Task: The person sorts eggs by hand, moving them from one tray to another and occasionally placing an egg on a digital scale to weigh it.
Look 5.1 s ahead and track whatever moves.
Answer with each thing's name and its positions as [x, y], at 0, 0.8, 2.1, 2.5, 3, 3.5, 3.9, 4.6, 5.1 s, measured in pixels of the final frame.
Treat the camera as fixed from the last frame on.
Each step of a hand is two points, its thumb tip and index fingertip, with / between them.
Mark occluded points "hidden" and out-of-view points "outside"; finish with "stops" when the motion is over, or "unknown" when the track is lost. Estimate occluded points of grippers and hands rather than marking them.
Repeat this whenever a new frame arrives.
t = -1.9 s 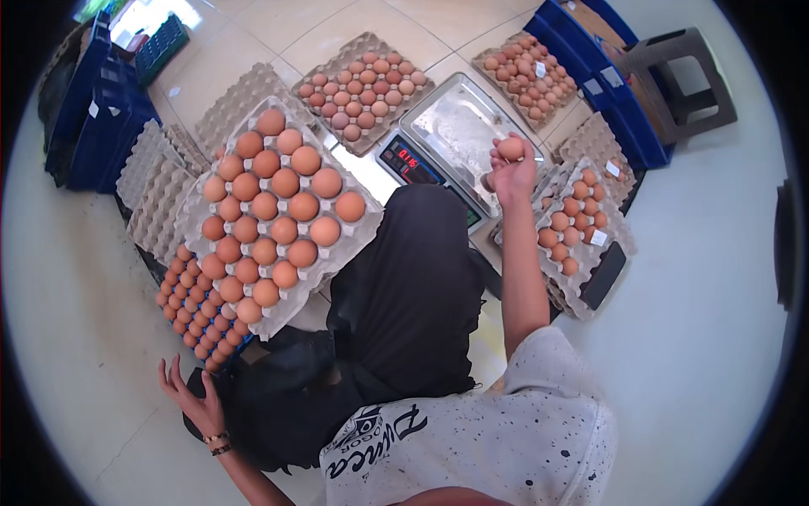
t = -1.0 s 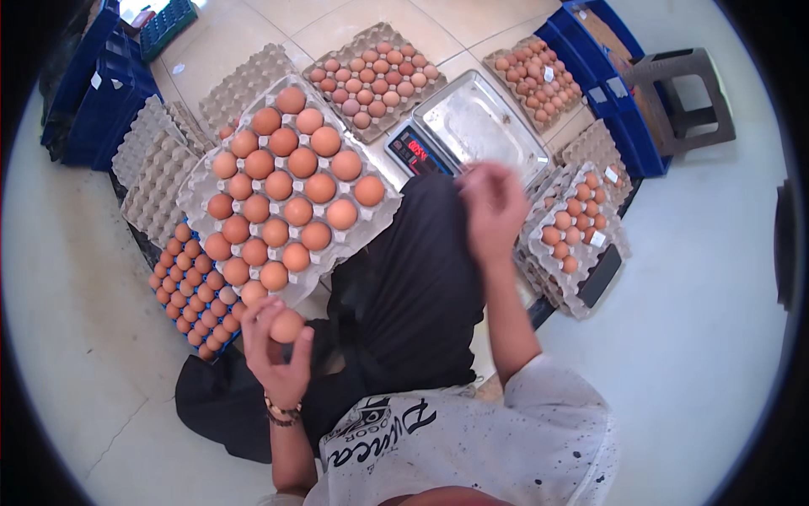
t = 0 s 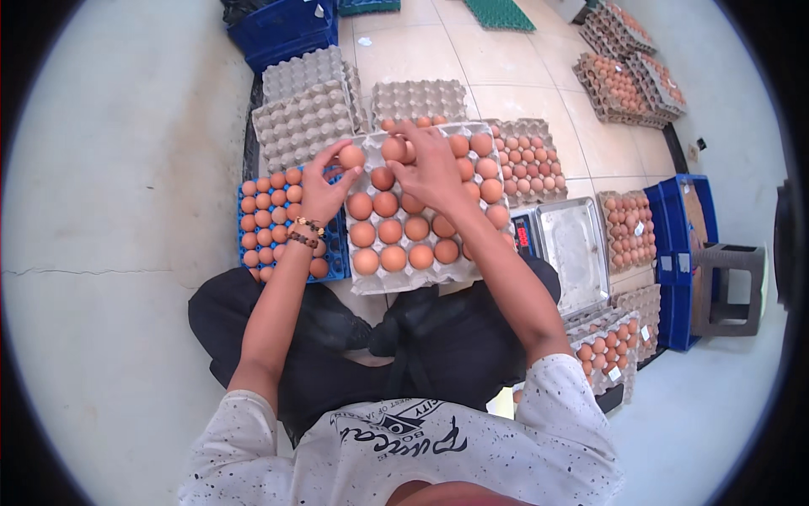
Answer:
brown egg: [394, 149] [377, 155] stops
brown egg: [319, 267] [319, 267] [328, 262] [328, 260] [326, 278] [325, 298] [361, 311] [436, 326] [435, 333]
brown egg: hidden hidden [300, 270] [300, 270] [305, 266] [299, 277] [332, 285] [421, 299] [422, 308]
brown egg: hidden hidden [275, 275] [275, 275] [270, 268] [264, 259] [258, 251] [309, 239] [351, 175]
left hand: [361, 169]/[352, 142] [351, 171]/[355, 144] [270, 237]/[271, 221] [257, 244]/[264, 223] [285, 266]/[287, 259] [283, 274]/[285, 255] [260, 258]/[263, 226] [322, 249]/[328, 204] [364, 179]/[350, 157]
right hand: [394, 161]/[396, 133] [534, 184]/[530, 174] [333, 280]/[330, 251] [320, 266]/[330, 256] [314, 275]/[309, 258] [302, 284]/[303, 269] [350, 281]/[333, 264] [450, 293]/[418, 278] [448, 303]/[416, 288]

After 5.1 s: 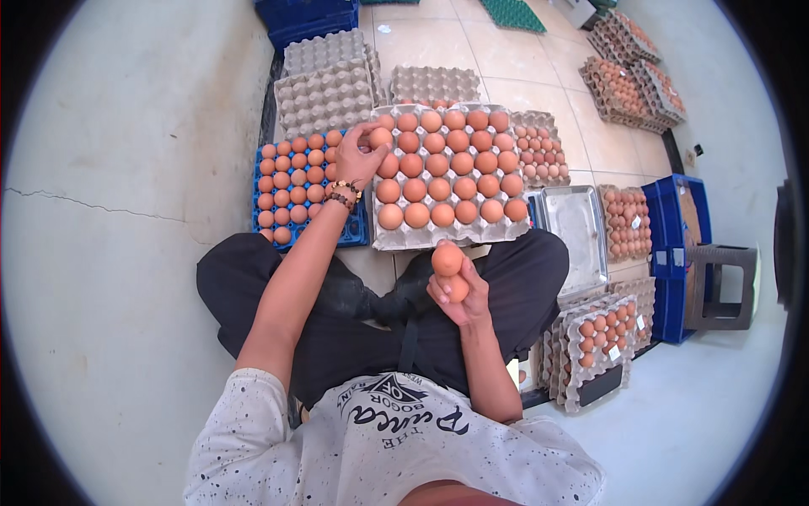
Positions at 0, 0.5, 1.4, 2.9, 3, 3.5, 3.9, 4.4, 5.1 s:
brown egg: [455, 288] [497, 278] hidden hidden hidden hidden hidden hidden hidden
brown egg: [446, 259] [500, 256] [450, 285] [555, 314] [557, 315] hidden hidden hidden [412, 260]
grey cardboard egg tray: [325, 101] [325, 101] [330, 104] [529, 194] [530, 199] [513, 212] [472, 179] [556, 256] [444, 167]
left hand: [390, 145]/[378, 124] [354, 125]/[349, 116] [303, 97]/[295, 99] [452, 230]/[439, 238] [457, 234]/[444, 242] [416, 238]/[398, 247] [382, 170]/[363, 146] [432, 330]/[446, 248] [388, 76]/[436, 68]
right hand: [470, 257]/[439, 244] [525, 252]/[490, 240] [474, 290]/[447, 279] [573, 295]/[571, 290] [575, 298]/[572, 291] [626, 232]/[598, 217] [581, 202]/[568, 197] [647, 290]/[628, 279] [421, 246]/[404, 265]

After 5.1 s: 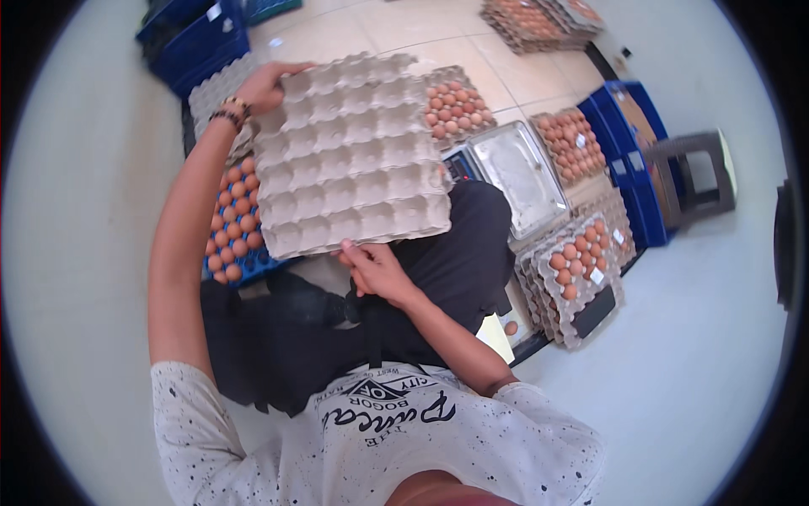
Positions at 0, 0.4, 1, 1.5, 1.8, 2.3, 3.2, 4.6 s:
brown egg: hidden hidden [422, 269] [380, 245] [357, 211] [341, 184] [334, 193] [334, 193]
brown egg: [346, 258] [378, 239] [403, 239] [314, 216] [299, 205] [314, 199] [308, 205] [308, 205]
left hand: [270, 91]/[314, 64] [273, 108]/[302, 86] [369, 227]/[380, 172] [322, 232]/[315, 194] [311, 218]/[295, 190] [320, 212]/[307, 184] [322, 417]/[329, 421] [339, 364]/[334, 343]
right hand: [349, 242]/[343, 265] [379, 221]/[368, 241] [401, 249]/[402, 223] [388, 208]/[369, 207] [370, 208]/[364, 190] [349, 194]/[348, 163] [380, 376]/[376, 366] [325, 376]/[315, 331]

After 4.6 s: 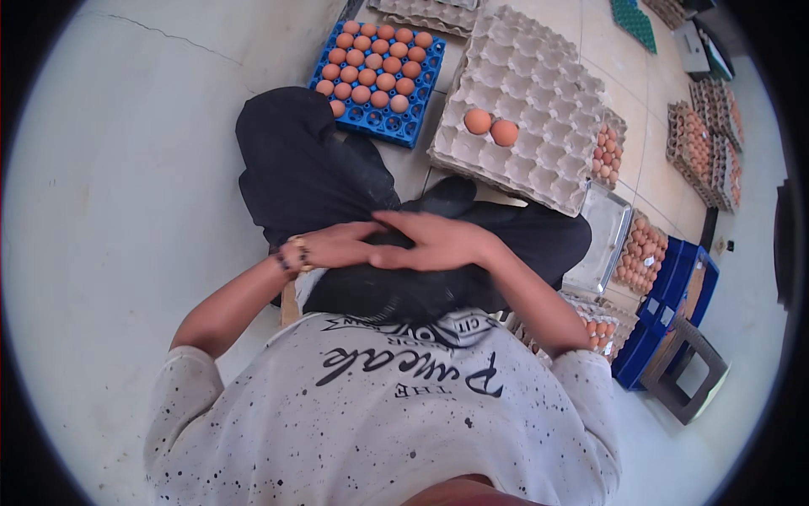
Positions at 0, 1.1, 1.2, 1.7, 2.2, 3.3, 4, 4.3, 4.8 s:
brown egg: [336, 109] [336, 109] [336, 109] [336, 109] [340, 108] [410, 148] [470, 145] stops
brown egg: hidden hidden hidden hidden hidden [418, 191] [512, 207] [622, 285] hidden
left hand: [390, 257]/[389, 234] [452, 250]/[468, 242] [416, 172]/[433, 164] [340, 113]/[331, 101] [344, 116]/[326, 104] [402, 194]/[396, 159] [458, 157]/[479, 133] [393, 107]/[389, 84] [346, 92]/[330, 83]
right hand: [384, 260]/[389, 214] [436, 375]/[437, 371] [433, 375]/[435, 369] [433, 367]/[436, 357] [521, 310]/[520, 315] [412, 187]/[423, 171] [538, 222]/[534, 192] [634, 287]/[630, 274] [588, 259]/[591, 266]

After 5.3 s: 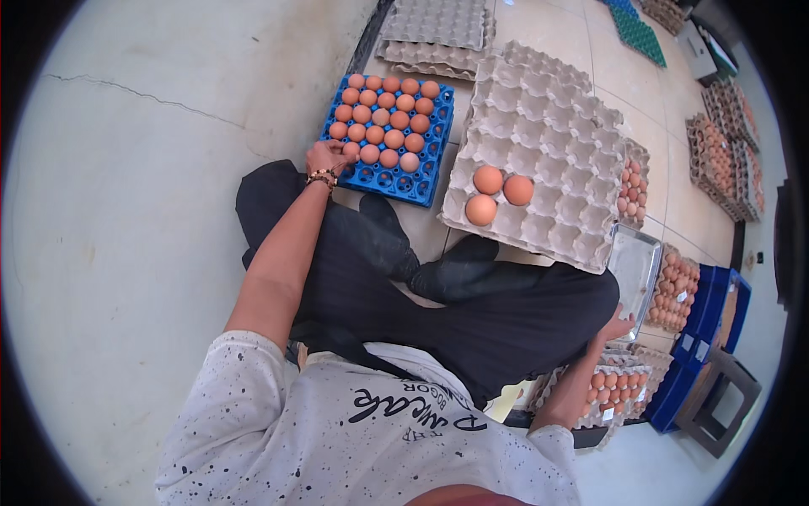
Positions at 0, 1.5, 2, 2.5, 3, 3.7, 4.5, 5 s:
brown egg: hidden [609, 300] [609, 300] [609, 300] [628, 294] [511, 220] stops
brown egg: [350, 151] [630, 304] [626, 310] [620, 314] stops
brown egg: hidden [576, 312] [596, 313] [607, 313] [614, 314] [608, 315] [602, 316] [606, 289]
left hand: [350, 157]/[337, 146] [443, 260]/[453, 211] [365, 181]/[368, 159] [372, 187]/[379, 170] [365, 194]/[372, 177] [502, 238]/[526, 176] [485, 228]/[513, 174] [480, 225]/[504, 169]
right hand: [618, 298]/[630, 309] [615, 289]/[582, 260] [626, 305]/[622, 314] [620, 312]/[624, 321] [629, 301]/[630, 291] [512, 238]/[519, 211] [613, 315]/[613, 313] [600, 285]/[611, 286]

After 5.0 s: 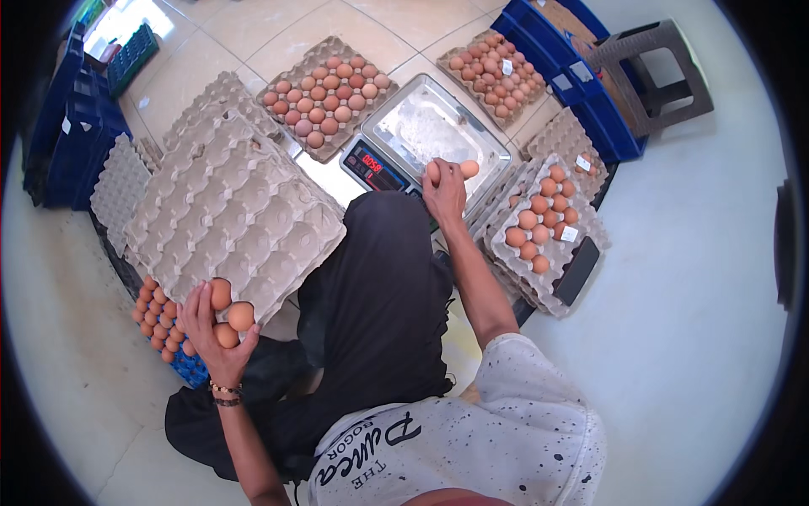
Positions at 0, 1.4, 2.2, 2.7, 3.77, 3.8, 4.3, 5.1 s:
brown egg: [469, 168] [256, 297] stops
brown egg: [435, 171] hidden [432, 176] [427, 147] [236, 273] stops
brown egg: [174, 376] [174, 376] hidden hidden [190, 350] [189, 350] [201, 418] [284, 368]
left hand: [255, 324]/[209, 286] [262, 316]/[214, 280] [257, 326]/[211, 286] [258, 324]/[210, 286] [208, 334]/[191, 331] [208, 333]/[191, 330] [221, 414]/[198, 386] [206, 335]/[189, 324]
right hand: [427, 175]/[437, 162] [294, 277]/[270, 264] [453, 177]/[464, 166] [434, 143]/[433, 133] [277, 268]/[265, 261] [283, 272]/[273, 265] [226, 406]/[213, 376] [274, 345]/[279, 359]

